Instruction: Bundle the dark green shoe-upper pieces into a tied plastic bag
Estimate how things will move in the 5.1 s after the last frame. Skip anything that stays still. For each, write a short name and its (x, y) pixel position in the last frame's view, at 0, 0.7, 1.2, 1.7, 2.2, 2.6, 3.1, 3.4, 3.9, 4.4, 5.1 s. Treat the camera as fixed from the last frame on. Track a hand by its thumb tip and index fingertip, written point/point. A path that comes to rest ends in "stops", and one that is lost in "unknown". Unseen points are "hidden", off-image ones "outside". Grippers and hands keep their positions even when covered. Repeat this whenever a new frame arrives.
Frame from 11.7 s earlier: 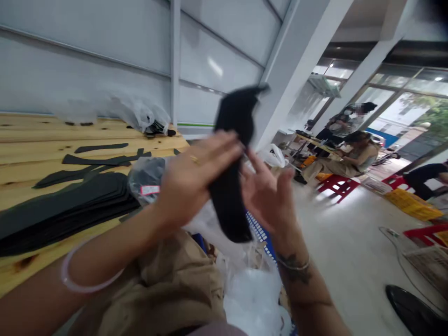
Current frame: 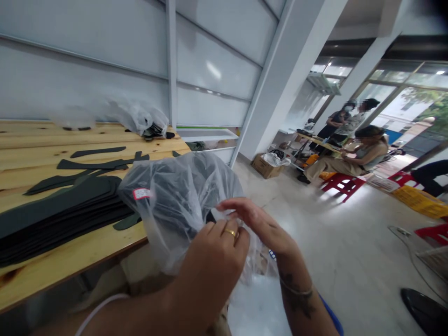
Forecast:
left hand: (229, 240)/(241, 237) (245, 240)/(255, 227) (185, 230)/(183, 236) (253, 205)/(256, 183) (236, 186)/(237, 198) (225, 185)/(230, 195) (245, 192)/(235, 202) (233, 192)/(235, 200) (226, 205)/(231, 206) (220, 193)/(225, 194) (228, 194)/(232, 196)
right hand: (251, 209)/(226, 205) (268, 191)/(254, 205) (254, 177)/(244, 186) (247, 188)/(240, 197) (269, 168)/(259, 172) (262, 171)/(254, 184) (239, 190)/(236, 173) (235, 206)/(233, 204) (227, 193)/(222, 192) (225, 191)/(222, 190) (230, 197)/(225, 198)

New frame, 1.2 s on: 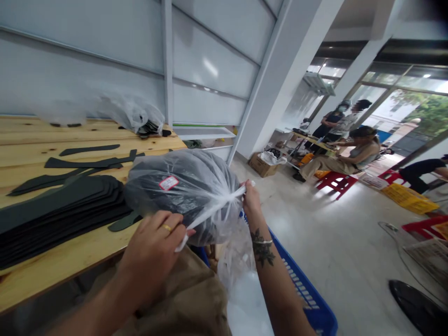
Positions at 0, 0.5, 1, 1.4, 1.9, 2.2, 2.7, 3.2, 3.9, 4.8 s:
translucent plastic bag of dark green pieces: (186, 191) (178, 188) (179, 190) (178, 189) (178, 191) (178, 191) (175, 190) (176, 192) (175, 191) (180, 189)
left hand: (184, 231)/(183, 237) (255, 204)/(258, 182) (236, 185)/(237, 197) (225, 184)/(230, 194) (245, 191)/(235, 201) (234, 191)/(235, 199) (226, 204)/(231, 205) (220, 192)/(225, 193) (228, 193)/(232, 195) (218, 219)/(219, 220)
right hand: (253, 176)/(244, 185) (248, 187)/(240, 196) (270, 166)/(260, 171) (262, 170)/(254, 183) (240, 189)/(236, 172) (236, 205)/(233, 203) (228, 192)/(222, 191) (225, 190)/(222, 189) (231, 196)/(225, 197) (238, 193)/(237, 194)

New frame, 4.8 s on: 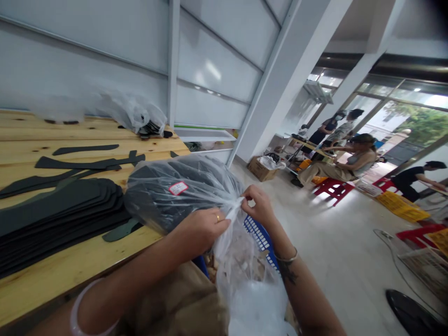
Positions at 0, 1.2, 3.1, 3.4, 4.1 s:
translucent plastic bag of dark green pieces: (183, 194) (230, 129) (265, 197) (235, 182) hidden
curved green and black shoe-upper pieces: (122, 231) hidden (176, 191) (175, 194) hidden
left hand: (224, 228)/(225, 229) (174, 244)/(175, 231) (152, 230)/(164, 222) (149, 242)/(164, 225) unknown
right hand: (243, 200)/(242, 201) (272, 81)/(267, 92) (276, 162)/(276, 170) (249, 163)/(251, 168) unknown

